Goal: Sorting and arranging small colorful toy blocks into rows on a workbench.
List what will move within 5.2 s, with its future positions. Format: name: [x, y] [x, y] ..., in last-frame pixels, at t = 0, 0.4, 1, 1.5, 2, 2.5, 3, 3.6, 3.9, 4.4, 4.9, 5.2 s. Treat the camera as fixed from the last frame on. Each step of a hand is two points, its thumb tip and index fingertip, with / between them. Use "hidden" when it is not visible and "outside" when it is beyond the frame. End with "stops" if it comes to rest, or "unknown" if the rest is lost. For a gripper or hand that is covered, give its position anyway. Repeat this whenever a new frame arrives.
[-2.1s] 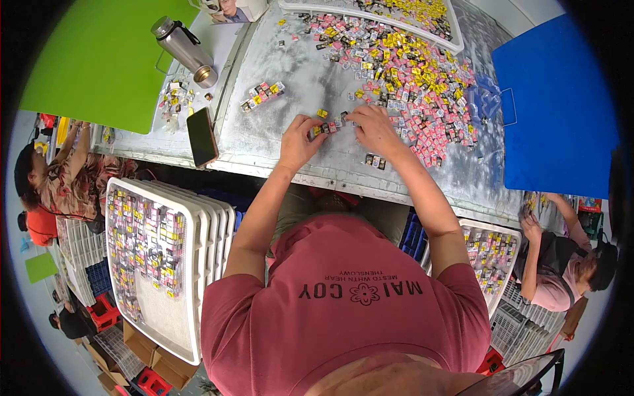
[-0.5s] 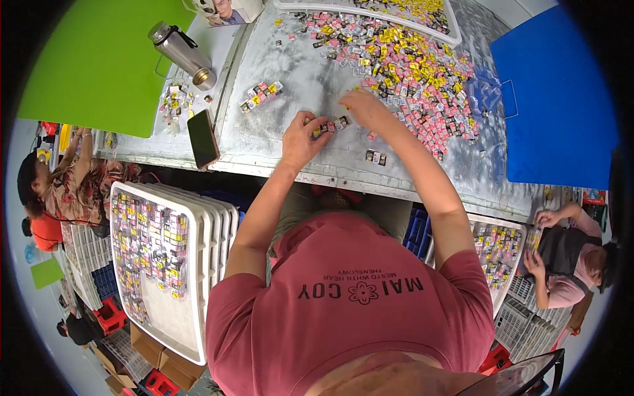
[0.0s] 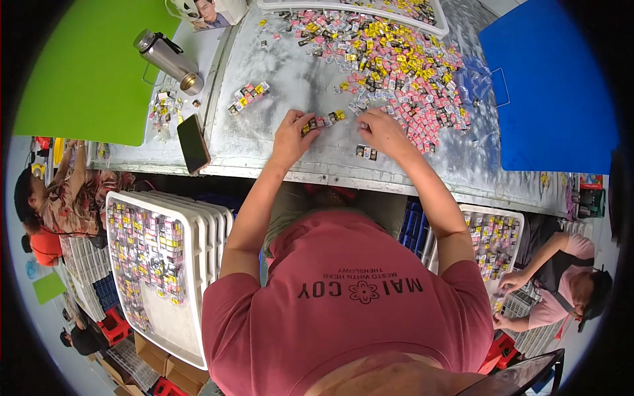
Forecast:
row of colorful toy blocks: [323, 122] [323, 121] [355, 149] [366, 162] [364, 162] [362, 162] [364, 163] [375, 164] [384, 166] [278, 95] [252, 92] [253, 92]
left hand: [317, 132]/[312, 115] [317, 129]/[314, 114] [343, 152]/[343, 139] [353, 165]/[350, 154] [349, 167]/[350, 154] [341, 164]/[344, 156] [345, 173]/[352, 156] [355, 177]/[366, 148] [353, 170]/[366, 147] [278, 108]/[274, 84] [252, 106]/[247, 74] [252, 107]/[252, 75]
right hand: [363, 129]/[358, 120] [346, 121]/[337, 109] [367, 152]/[363, 142] [376, 168]/[378, 159] [380, 170]/[382, 164] [371, 169]/[373, 162] [371, 179]/[369, 167] [424, 152]/[431, 140] [480, 152]/[481, 152] [487, 157]/[489, 159] stops

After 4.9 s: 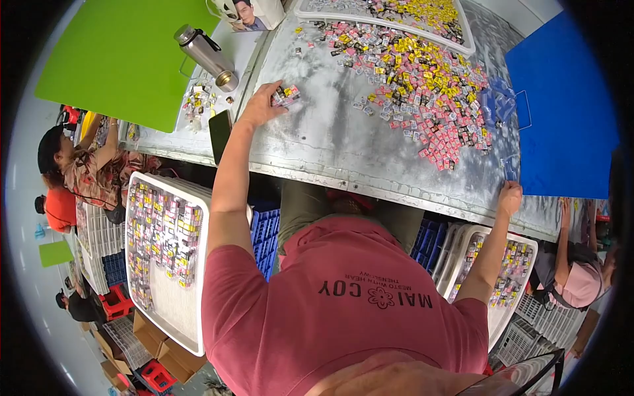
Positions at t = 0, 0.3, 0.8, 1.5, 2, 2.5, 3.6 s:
left hand: [284, 109]/[282, 78] [284, 110]/[287, 79] [284, 111]/[288, 83] [288, 107]/[286, 81] [281, 103]/[279, 83] [348, 116]/[350, 101] [371, 130]/[378, 118]
right hand: [507, 181]/[509, 184] [508, 182]/[512, 186] [508, 182]/[511, 185] [513, 179]/[514, 186] [448, 169]/[449, 166] [376, 177]/[381, 171] [398, 131]/[400, 121]

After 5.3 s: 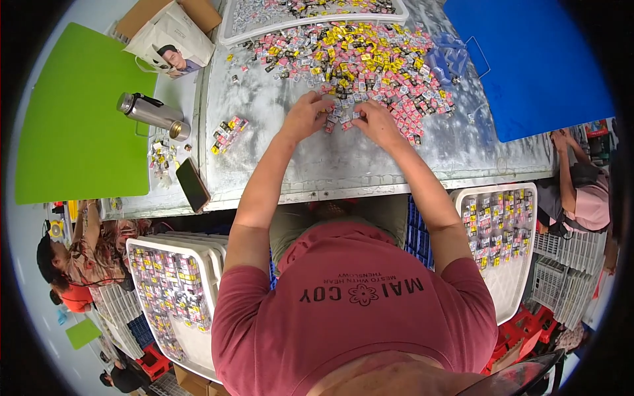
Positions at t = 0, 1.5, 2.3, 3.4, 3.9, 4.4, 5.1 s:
short set of yellow, pink and white blocks: hidden hidden [332, 157] [345, 165] stops
left hand: [323, 114]/[330, 103] [324, 118]/[324, 106] [336, 162]/[338, 143] [343, 171]/[344, 158] [342, 170]/[340, 159] [342, 170]/[340, 158] [321, 150]/[324, 140]
right hand: [354, 122]/[358, 112] [357, 155]/[359, 142] [362, 146]/[363, 135] [346, 128]/[351, 121] [351, 167]/[351, 161] [355, 174]/[354, 164] [356, 158]/[356, 151]

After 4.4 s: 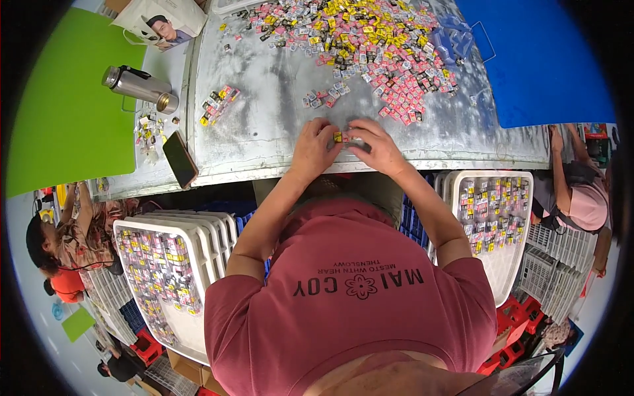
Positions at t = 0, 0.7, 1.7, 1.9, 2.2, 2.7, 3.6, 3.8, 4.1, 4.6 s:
pile of loose colorful toy blocks: [374, 43] [374, 43] [366, 34] [358, 40] [362, 41] [353, 39] stops
left hand: [339, 143]/[337, 130] [318, 122]/[321, 111] [305, 54]/[296, 34] [309, 74]/[300, 50] [318, 106]/[311, 77] [320, 122]/[311, 89] [312, 125]/[307, 98] [306, 124]/[303, 100] [294, 125]/[291, 104] [274, 136]/[269, 118]
right hand: [352, 147]/[352, 137] [355, 131]/[355, 124] [322, 63]/[321, 43] [323, 85]/[315, 61] [333, 93]/[323, 69] [376, 103]/[385, 76] [363, 99]/[358, 84] [368, 104]/[364, 88] [375, 109]/[376, 92] [384, 112]/[386, 101]

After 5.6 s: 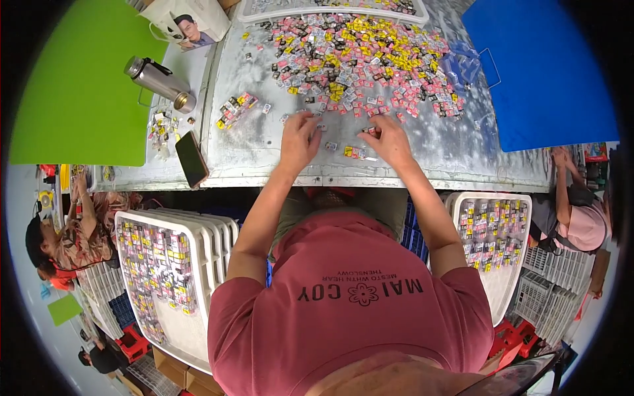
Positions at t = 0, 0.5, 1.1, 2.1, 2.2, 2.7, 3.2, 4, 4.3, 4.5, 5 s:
left hand: [316, 131]/[319, 120] [315, 112]/[320, 101] [307, 109]/[321, 97] [342, 131]/[343, 121] [346, 136]/[348, 127] [345, 130]/[349, 119] [329, 101]/[334, 90] [333, 102]/[335, 89] [334, 102]/[334, 90] [337, 103]/[328, 91] [336, 101]/[325, 94]
right hand: [366, 133]/[372, 121] [366, 106]/[366, 96] [371, 113]/[365, 104] [433, 128]/[437, 127] [420, 137]/[423, 134] [405, 134]/[405, 126] [436, 118]/[438, 110] [391, 76]/[385, 69] [388, 73]/[386, 69] [390, 79]/[389, 73] [394, 134]/[392, 126]

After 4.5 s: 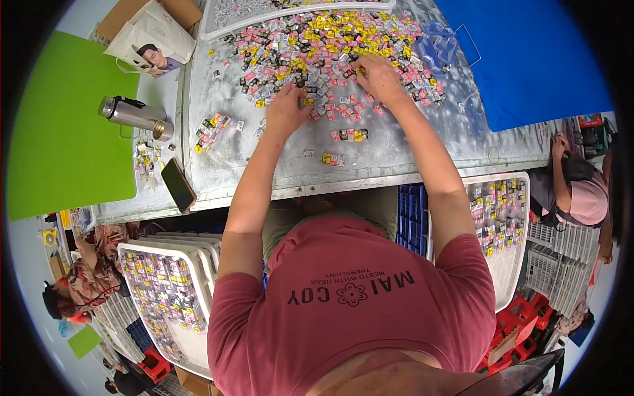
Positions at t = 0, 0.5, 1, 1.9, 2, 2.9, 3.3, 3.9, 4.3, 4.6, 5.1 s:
row of yellow, pink and black blocks: [350, 135] [351, 135] [349, 134] [349, 134] [349, 134] [351, 134] [353, 134] [350, 133] [349, 135] [338, 157] [331, 167]
left hand: [310, 107]/[300, 96] [308, 106]/[297, 100] [327, 141]/[326, 130] [303, 156]/[307, 145] [303, 157]/[307, 146] [308, 158]/[305, 150] [305, 148]/[303, 143] [330, 138]/[333, 126] [331, 140]/[334, 128] [320, 162]/[324, 150] [314, 171]/[316, 161]
right hand: [361, 73]/[359, 68] [372, 131]/[369, 123] [329, 100]/[320, 99] [323, 100]/[316, 93] [327, 99]/[321, 91] [382, 137]/[380, 125] [377, 138]/[373, 123] [368, 141]/[363, 124] [368, 140]/[364, 125] [359, 162]/[355, 148] [352, 172]/[352, 162]

